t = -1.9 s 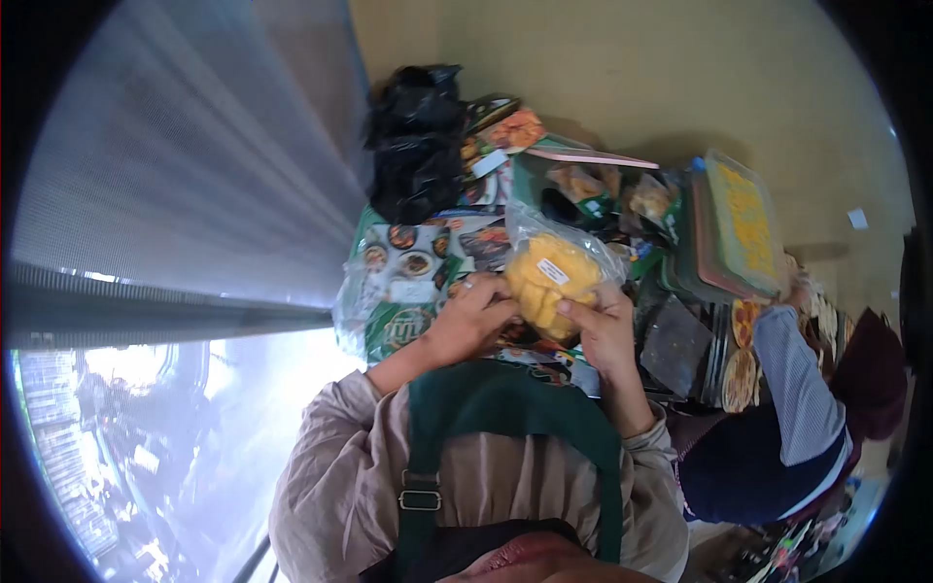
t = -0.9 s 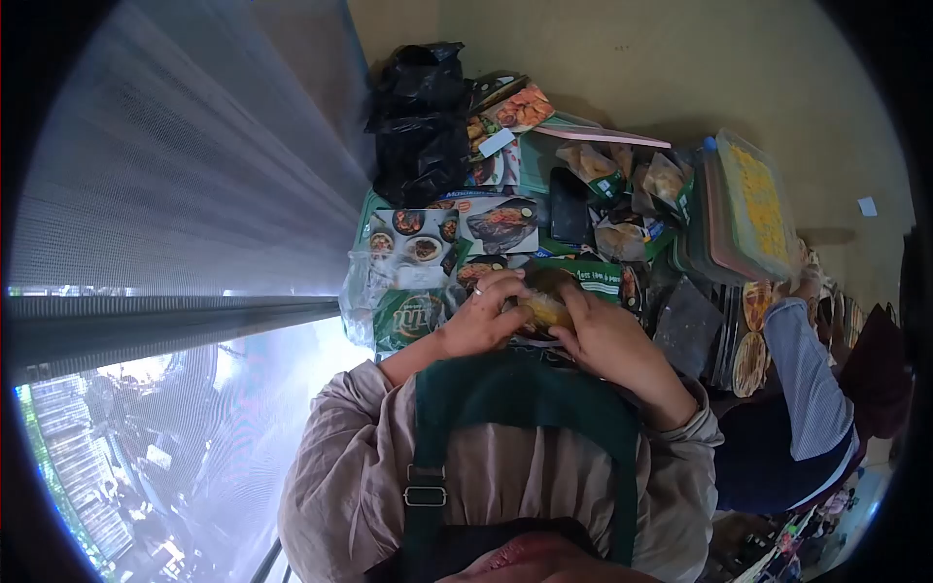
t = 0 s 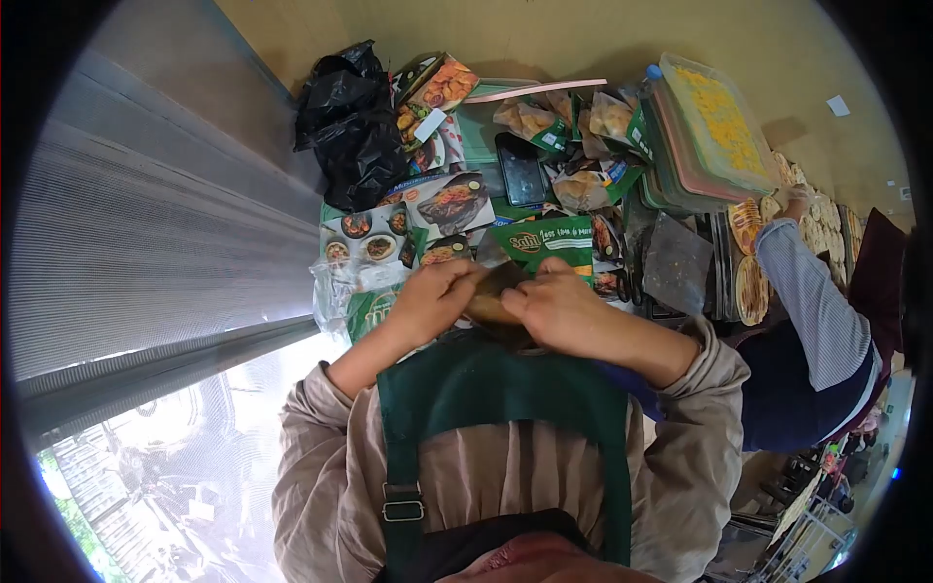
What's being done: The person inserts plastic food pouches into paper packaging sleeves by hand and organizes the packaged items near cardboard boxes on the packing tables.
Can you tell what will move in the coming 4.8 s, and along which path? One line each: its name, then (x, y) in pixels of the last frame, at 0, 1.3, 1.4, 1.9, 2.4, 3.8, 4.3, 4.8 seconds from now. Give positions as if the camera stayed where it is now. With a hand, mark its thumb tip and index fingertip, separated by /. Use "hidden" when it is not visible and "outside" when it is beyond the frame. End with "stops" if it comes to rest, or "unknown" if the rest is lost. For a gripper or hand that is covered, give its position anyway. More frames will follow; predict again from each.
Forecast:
clear plastic pouch of yellow food: (491, 306) hidden hidden hidden (469, 132) (497, 188) (513, 195) (533, 168)
green sleeve with fried chicken picture: (499, 296) outside outside outside (420, 141) (429, 170) (413, 182) (426, 167)
left hand: (472, 283)/(479, 268) outside (368, 49)/(456, 31) (433, 101)/(450, 84) (393, 201)/(436, 149) (392, 223)/(423, 165) (369, 226)/(389, 168) (375, 217)/(388, 166)

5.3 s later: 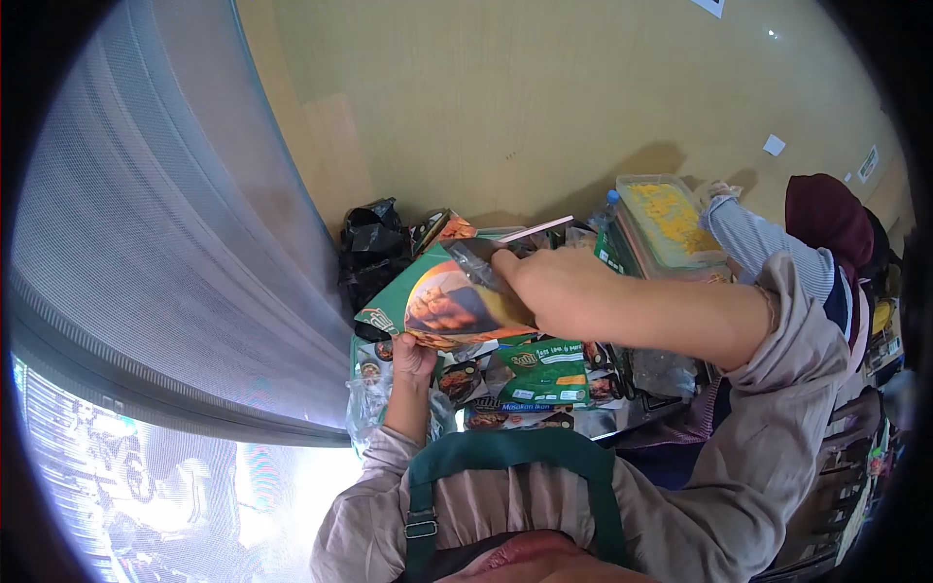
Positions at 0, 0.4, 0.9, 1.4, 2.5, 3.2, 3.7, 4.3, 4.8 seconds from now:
clear plastic pouch of yellow food: (493, 280) (465, 245) (452, 238) hidden hidden hidden (446, 261) stops
green sleeve with fried chicken picture: (443, 299) (432, 289) (425, 292) (450, 344) (464, 191) (431, 246) (438, 254) stops
left hand: (404, 337)/(419, 300) (395, 334)/(399, 296) (392, 337)/(395, 291) (412, 375)/(409, 344) (379, 380)/(354, 360) (391, 388)/(350, 376) (423, 360)/(381, 341) (514, 372)/(493, 358) (563, 348)/(553, 357)
right hand: (543, 301)/(517, 273) (519, 296)/(501, 257) (469, 326)/(470, 263) (493, 355)/(484, 319) (475, 178)/(482, 176) (434, 247)/(456, 238) (490, 320)/(494, 303) (579, 386)/(586, 381) (540, 400)/(570, 359)

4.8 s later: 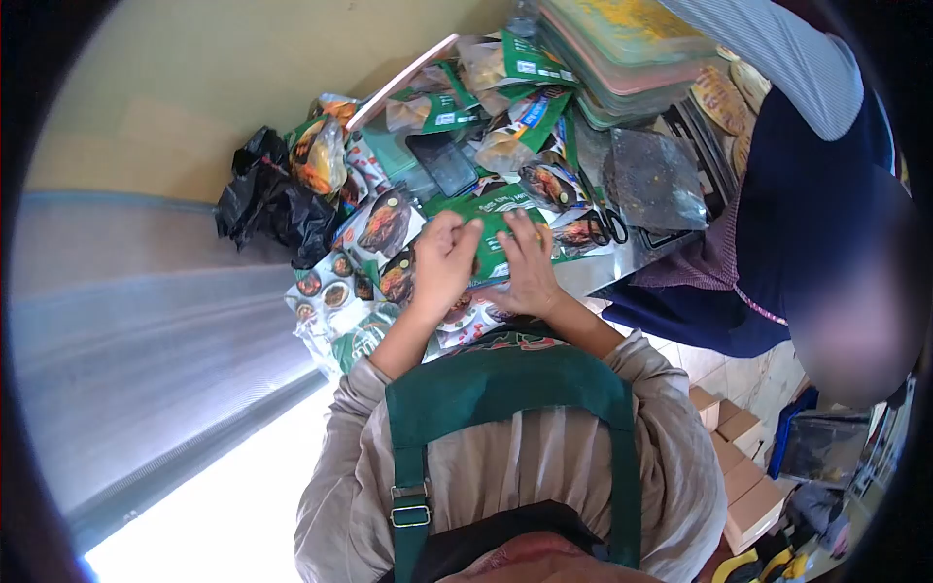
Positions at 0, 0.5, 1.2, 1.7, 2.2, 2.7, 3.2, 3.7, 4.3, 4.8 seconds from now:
green printed food sleeve: (490, 230) (492, 213) (526, 327) (522, 376) (518, 432) (535, 441) (505, 436) (498, 417) (512, 404) (526, 408)
green sleeve with fish picture: (474, 309) (474, 309) (474, 309) (474, 309) (474, 309) (474, 309) (474, 309) (494, 305) (519, 310) (571, 367)
left hand: (479, 224)/(469, 239) (457, 205)/(429, 162) (480, 358)/(473, 307) (478, 411)/(475, 368) (492, 474)/(523, 436) (491, 496)/(508, 489) (447, 490)/(459, 482) (446, 471)/(455, 460) (466, 455)/(478, 443) (481, 456)/(495, 444)
right hand: (480, 290)/(501, 230) (512, 228)/(512, 190) (566, 328)/(531, 294) (530, 458)/(541, 402) (552, 495)/(560, 480) (569, 496)/(570, 483) (553, 311)/(570, 291) (533, 310)/(539, 303) (532, 326)/(541, 309) (581, 393)/(597, 379)

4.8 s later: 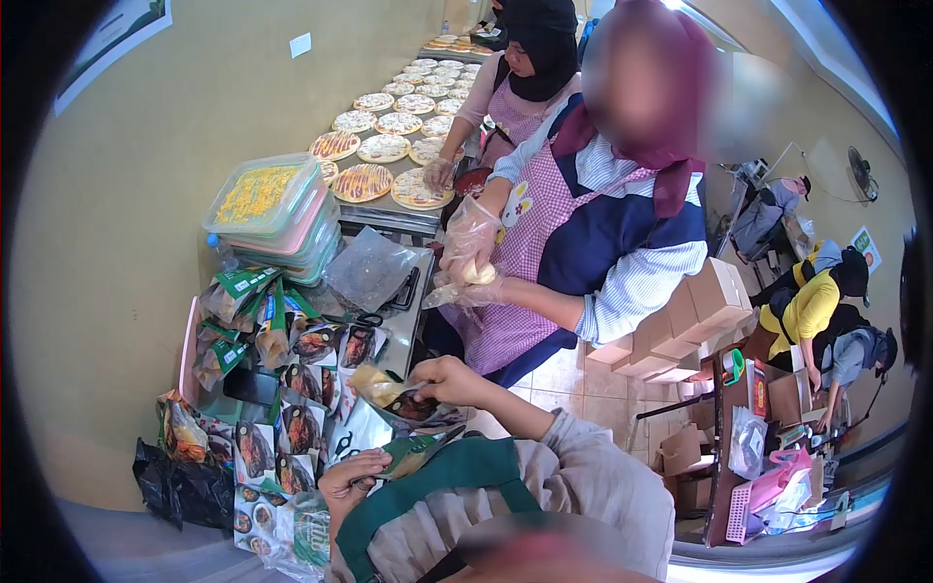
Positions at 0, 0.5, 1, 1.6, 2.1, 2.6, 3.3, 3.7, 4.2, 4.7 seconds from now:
green printed food sleeve: (417, 452) (425, 439) (422, 443) (427, 435) (423, 426) (425, 425) (424, 426) (419, 427) (402, 446) (362, 485)
green sleeve with fish picture: (394, 396) (407, 390) (396, 396) (411, 402) (409, 389) (401, 391) (398, 397) (391, 397) (376, 419) (358, 460)
left hand: (376, 477)/(381, 466) (390, 459)/(390, 447) (392, 455)/(388, 440) (401, 434)/(396, 423) (393, 410)/(392, 404) (374, 408)/(376, 401) (370, 418)/(369, 412) (365, 419)/(361, 414) (359, 441)/(356, 434) (342, 489)/(340, 481)
right hand: (418, 401)/(416, 384) (443, 395)/(446, 384) (451, 402)/(454, 395) (454, 397)/(458, 388) (457, 384)/(454, 370) (410, 344)/(391, 326) (381, 357)/(360, 339) (375, 358)/(351, 329) (366, 367)/(349, 344) (391, 368)/(400, 384)

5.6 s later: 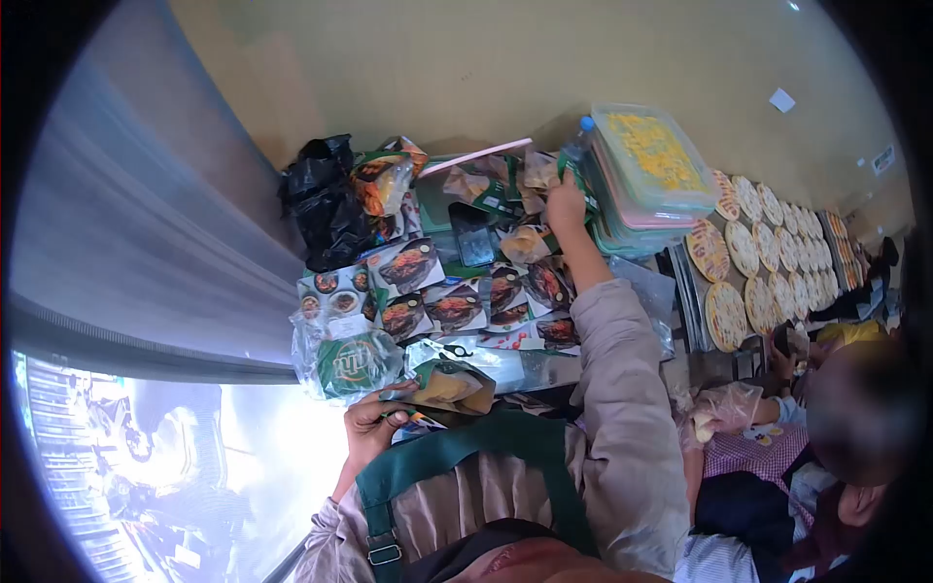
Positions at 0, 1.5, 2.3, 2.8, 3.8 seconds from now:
green printed food sleeve: (430, 415) (457, 441) (494, 469) (512, 462) (527, 473)
green sleeve with fish picture: (446, 389) (486, 427) (524, 461) (541, 452) (554, 466)
green sleeve with fish picture: (551, 175) (613, 366) (660, 465) (686, 444) (572, 490)
left hand: (410, 416)/(412, 406) (435, 420)/(445, 412) (481, 446)/(489, 437) (500, 439)/(508, 431) (522, 444)/(522, 435)
right hand: (553, 190)/(555, 183) (662, 390)/(674, 397) (717, 518)/(722, 520) (740, 493)/(742, 490) (573, 504)/(576, 504)

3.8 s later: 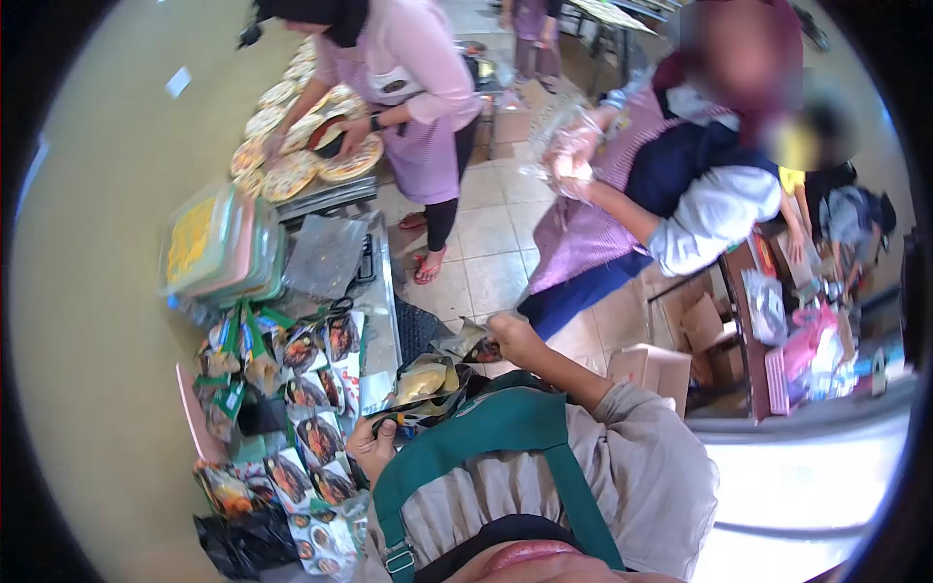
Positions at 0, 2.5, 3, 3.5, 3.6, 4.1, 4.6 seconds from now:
green printed food sleeve: (430, 408) (366, 395) (390, 364) (533, 257) (570, 249) (645, 227) (637, 161)
green sleeve with fish picture: (424, 382) (348, 377) (380, 340) (537, 240) (577, 234) (654, 221) (646, 157)
green sleeve with fish picture: (475, 343) hidden hidden (578, 331) (607, 319) (655, 325) (641, 299)
left hand: (392, 419)/(392, 414) (363, 394)/(356, 389) (376, 370)/(372, 365) (514, 254)/(510, 254) (552, 240)/(546, 243) (632, 207)/(627, 214) (627, 145)/(623, 152)

